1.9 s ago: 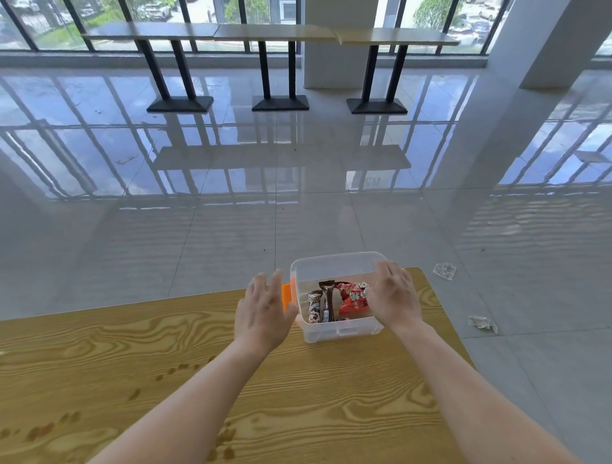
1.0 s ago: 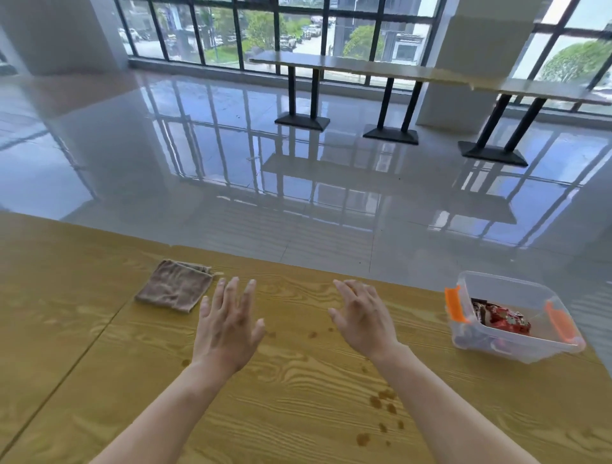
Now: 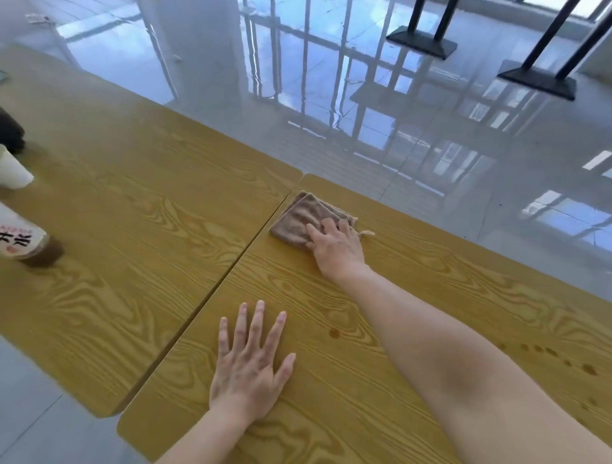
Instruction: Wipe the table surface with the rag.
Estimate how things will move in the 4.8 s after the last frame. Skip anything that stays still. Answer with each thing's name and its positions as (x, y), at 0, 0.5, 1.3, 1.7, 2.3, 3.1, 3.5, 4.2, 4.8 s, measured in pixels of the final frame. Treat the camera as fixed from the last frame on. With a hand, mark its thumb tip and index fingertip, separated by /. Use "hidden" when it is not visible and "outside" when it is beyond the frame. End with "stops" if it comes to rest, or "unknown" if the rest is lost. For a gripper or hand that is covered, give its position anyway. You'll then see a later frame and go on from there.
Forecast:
brown folded rag: (312, 222) (348, 344) outside outside outside outside outside outside (571, 463)
left hand: (291, 355)/(278, 312) (279, 357)/(277, 319) (450, 447)/(444, 394) (453, 448)/(449, 394) stops
right hand: (310, 242)/(310, 225) (334, 367)/(338, 339) outside/(508, 458) outside outside outside outside outside/(554, 430) outside/(547, 427)

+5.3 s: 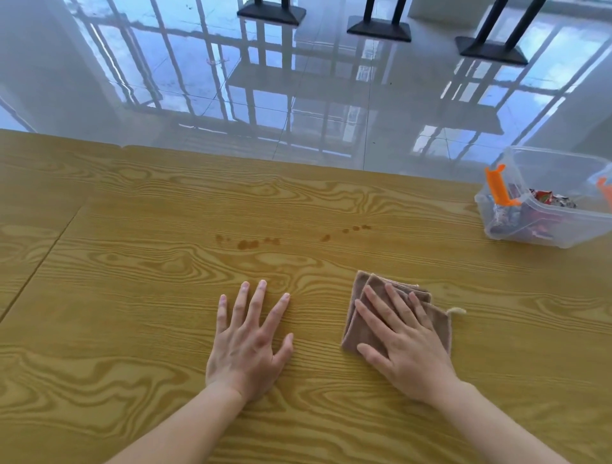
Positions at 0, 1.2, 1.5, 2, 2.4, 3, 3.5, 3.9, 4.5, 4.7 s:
brown folded rag: (395, 317) (393, 256) (380, 307) (367, 315) (346, 256) (321, 287) (305, 290) (272, 267) (238, 315) (273, 249)
left hand: (291, 335)/(284, 295) (290, 336)/(284, 295) (290, 333)/(286, 294) (238, 307)/(225, 270) (238, 307)/(226, 270) (239, 309)/(225, 274) (239, 308)/(225, 272) (156, 287)/(147, 253) (149, 290)/(149, 261) (150, 289)/(149, 259)
right hand: (360, 344)/(360, 300) (360, 261)/(366, 231) (343, 325)/(348, 284) (328, 331)/(338, 291) (310, 264)/(319, 232) (289, 315)/(286, 275) (274, 317)/(266, 279) (236, 278)/(248, 243) (199, 345)/(209, 298) (237, 247)/(257, 219)

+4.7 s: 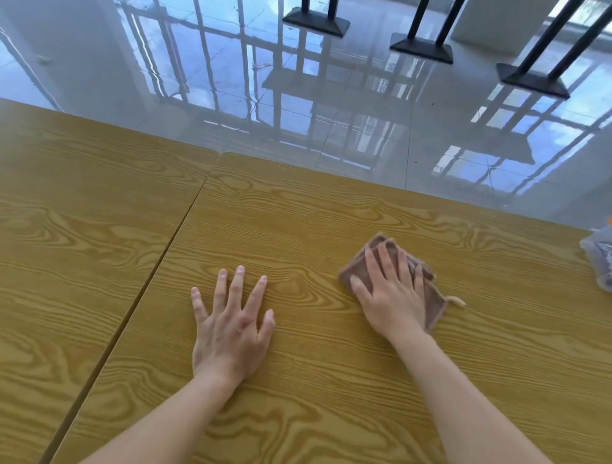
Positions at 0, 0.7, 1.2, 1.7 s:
brown folded rag: (392, 281) (376, 254) (386, 236) (282, 275)
left hand: (269, 311)/(261, 278) (267, 310)/(262, 278) (267, 313)/(260, 281) (256, 299)/(246, 262)
right hand: (355, 275)/(369, 245) (341, 239)/(359, 219) (352, 226)/(365, 206) (277, 302)/(259, 268)

